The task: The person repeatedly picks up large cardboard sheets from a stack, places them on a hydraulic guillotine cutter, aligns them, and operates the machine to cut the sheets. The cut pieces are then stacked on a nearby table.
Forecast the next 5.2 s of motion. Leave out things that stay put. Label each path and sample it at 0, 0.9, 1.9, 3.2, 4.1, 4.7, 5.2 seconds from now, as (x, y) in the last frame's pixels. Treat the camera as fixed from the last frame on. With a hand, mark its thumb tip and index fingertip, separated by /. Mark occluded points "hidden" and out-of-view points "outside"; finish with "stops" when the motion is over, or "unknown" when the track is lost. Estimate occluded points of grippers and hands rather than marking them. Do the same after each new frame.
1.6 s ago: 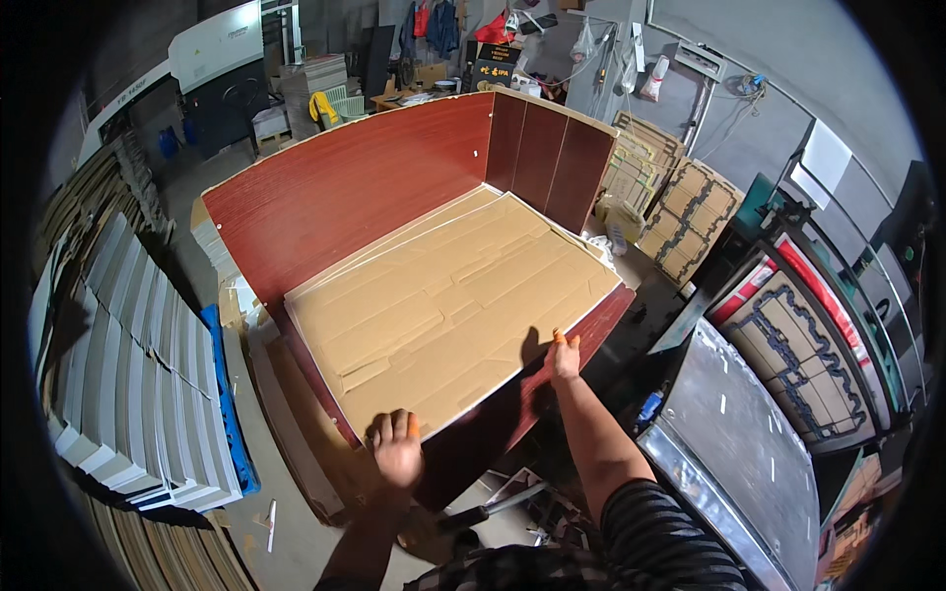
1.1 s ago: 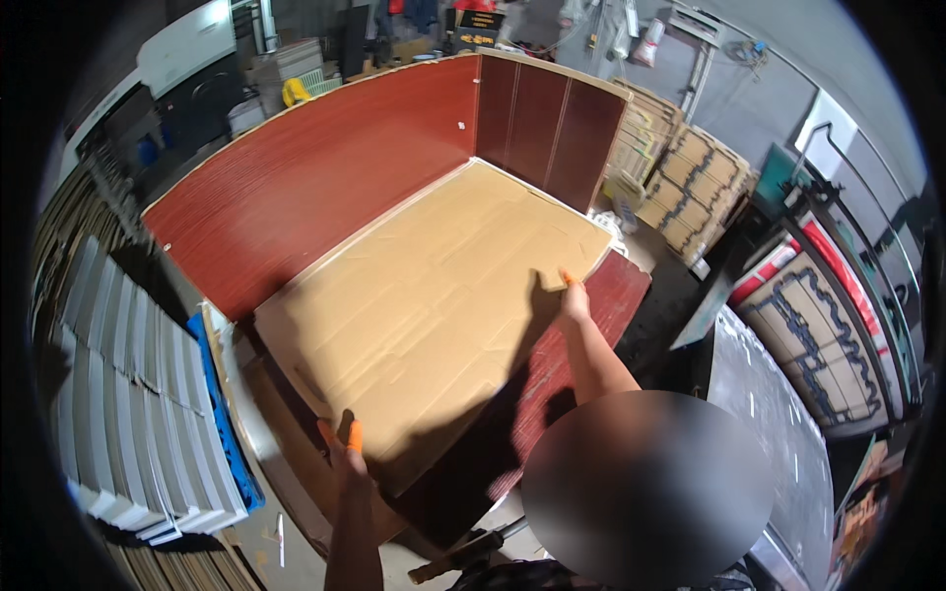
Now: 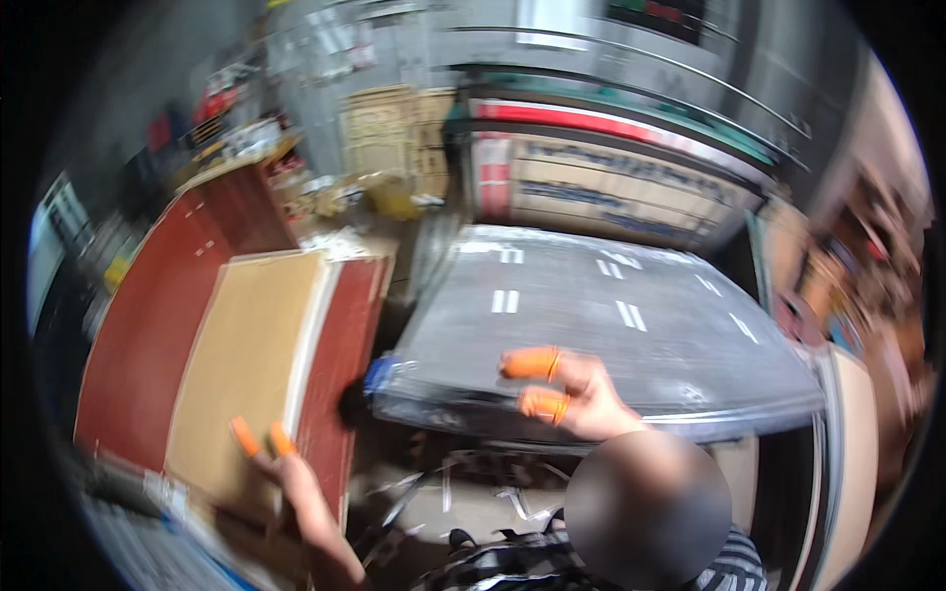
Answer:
tan cardboard sheet: (853, 458) (856, 458) (852, 455) (695, 311) (674, 292) (696, 292) (676, 292)
left hand: (271, 428)/(237, 426) (638, 328)/(637, 289) (641, 363)/(647, 333) (564, 390)/(563, 375) (573, 358)/(564, 327) (578, 353)/(552, 324) (671, 368)/(648, 335)
right hand: (521, 403)/(511, 368) (831, 477)/(835, 490) (824, 478)/(832, 480) (728, 353)/(719, 342) (648, 342)/(646, 339) (707, 338)/(714, 329) (708, 339)/(714, 331)

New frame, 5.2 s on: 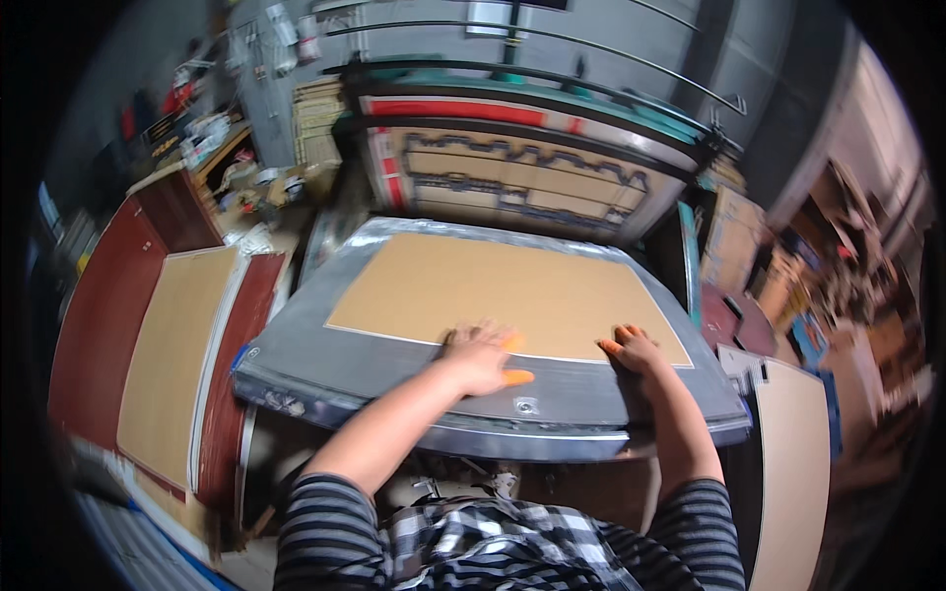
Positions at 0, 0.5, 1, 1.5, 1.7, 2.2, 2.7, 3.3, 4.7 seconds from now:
tan cardboard sheet: (506, 294) (509, 285) (521, 274) (521, 274) (521, 274) (521, 274) (521, 274) (521, 274) (67, 379)
left hand: (528, 376)/(512, 337) (531, 382)/(519, 345) (532, 386)/(514, 350) (517, 319)/(510, 309) (527, 167)/(513, 139) (567, 316)/(574, 300) (527, 245)/(528, 218) (407, 274)/(391, 233) unknown
right hand: (600, 343)/(615, 335) (581, 182)/(595, 129) (560, 31)/outside (621, 221)/(621, 159) (694, 397)/(709, 349) (653, 462)/(663, 450) (652, 424)/(661, 408) (680, 430)/(689, 417) (281, 293)/(245, 268)

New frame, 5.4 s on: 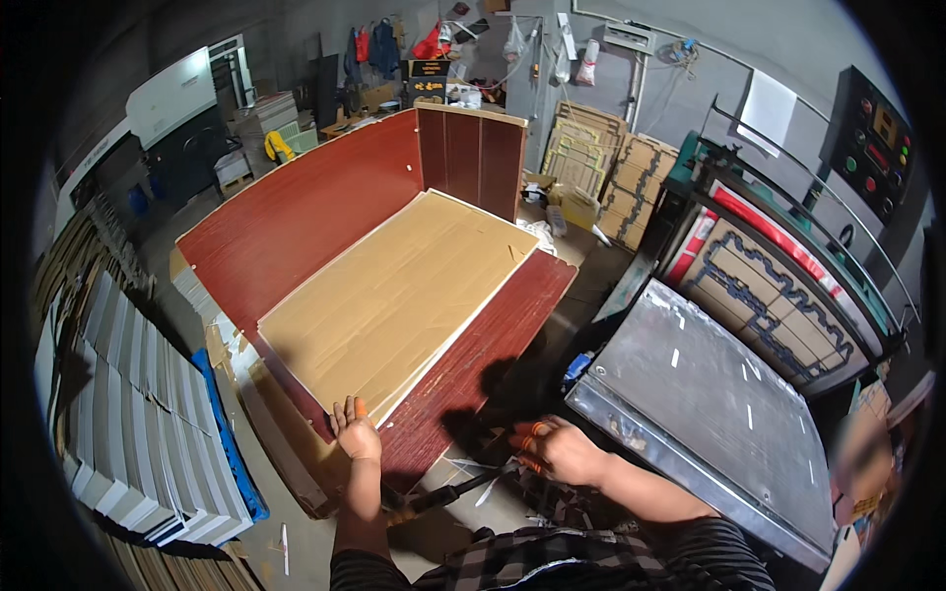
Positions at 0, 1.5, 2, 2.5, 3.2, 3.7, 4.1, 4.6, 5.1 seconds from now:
tan cardboard sheet: (406, 295) (499, 308) stops
tan cardboard sheet: hidden hidden (789, 437) (769, 420) (763, 403) (760, 414) (758, 411) (758, 402) (762, 404)
left hand: (367, 417)/(357, 401) (716, 353)/(728, 331) (700, 395)/(712, 375) (673, 428)/(679, 412) (718, 438)/(723, 406) (696, 417)/(686, 386) (710, 421)/(700, 386) (736, 462)/(736, 442) (732, 472)/(733, 438)

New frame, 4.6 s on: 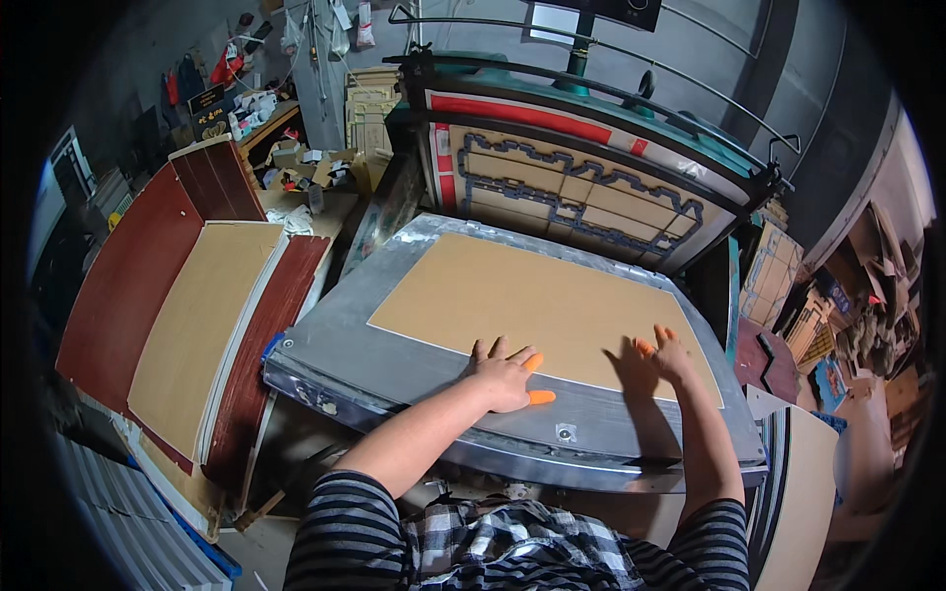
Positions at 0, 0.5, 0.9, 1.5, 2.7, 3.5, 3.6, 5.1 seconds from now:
tan cardboard sheet: (544, 310) (556, 309) (556, 309) hidden hidden (541, 354) (539, 357) (173, 337)
left hand: (529, 390)/(532, 364) (541, 401)/(531, 359) (551, 402)/(536, 358) (574, 230)/(569, 194) (530, 328)/(531, 295) (415, 395)/(390, 350) (412, 407)/(388, 357) (203, 433)/(201, 421)
right hand: (636, 342)/(659, 325) (640, 74)/(662, 26) (638, 45)/(639, 21) (728, 371)/(759, 297) (788, 416)/(810, 398) (633, 446)/(654, 409) (637, 459)/(658, 418) (264, 395)/(251, 379)

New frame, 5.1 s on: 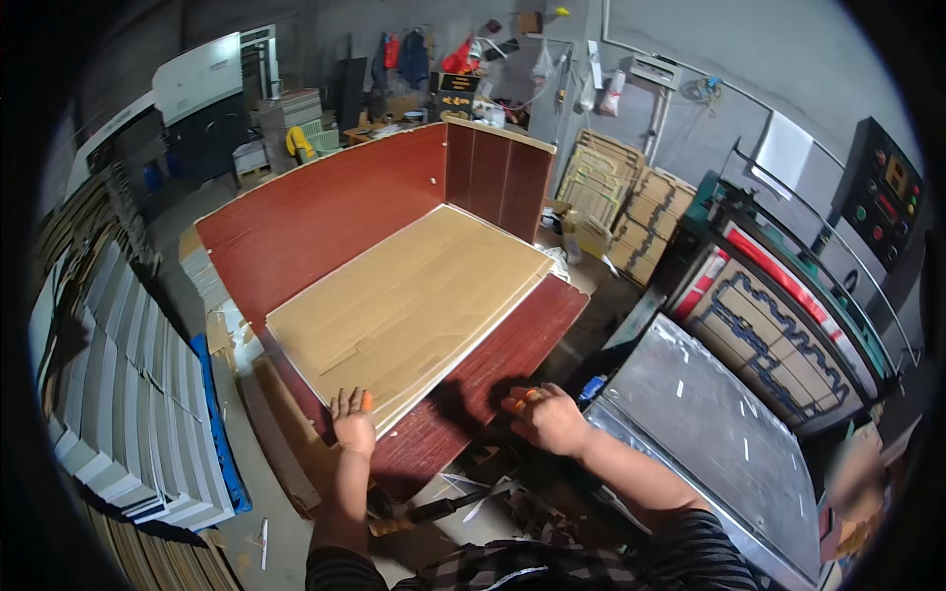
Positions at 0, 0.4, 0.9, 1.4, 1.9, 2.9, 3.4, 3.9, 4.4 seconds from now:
tan cardboard sheet: (409, 306) (463, 317) stops
tan cardboard sheet: hidden hidden hidden hidden (801, 451) (774, 444) (781, 448) (775, 433) (775, 433)
left hand: (361, 410)/(364, 396) (348, 377)/(343, 357) (663, 345)/(669, 318) (743, 421)/(757, 404) (734, 429)/(748, 409) (732, 487)/(734, 457) (739, 498)/(736, 469) (737, 504)/(734, 473) (748, 488)/(740, 461)
right hand: (523, 425)/(514, 403) (785, 530)/(804, 515) unknown

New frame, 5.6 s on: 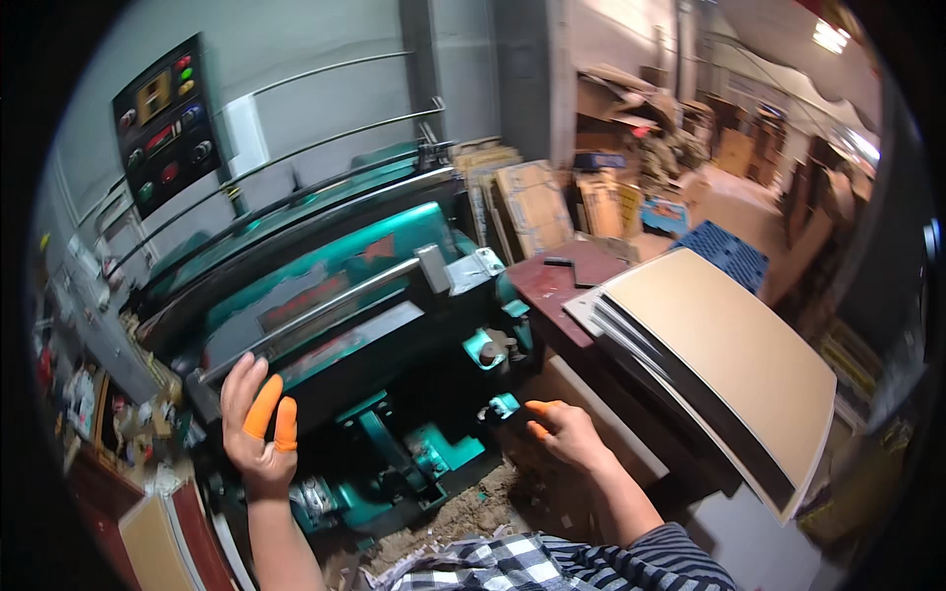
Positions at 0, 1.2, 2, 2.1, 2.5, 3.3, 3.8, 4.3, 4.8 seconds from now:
tan cardboard sheet: hidden (350, 461) hidden hidden hidden (155, 554) stops
tan cardboard sheet: (732, 355) (732, 355) (732, 355) (732, 355) (732, 355) (732, 355) (729, 338) (427, 297) (279, 449)
left hand: (290, 401)/(273, 376) (321, 583)/(288, 552) unknown
right hand: (534, 424)/(533, 405) (485, 471)/(465, 426) (162, 510)/(138, 507) (144, 536)/(129, 535) outside (612, 377)/(631, 351) (720, 363)/(732, 363) (625, 350)/(604, 329) (391, 438)/(386, 437)

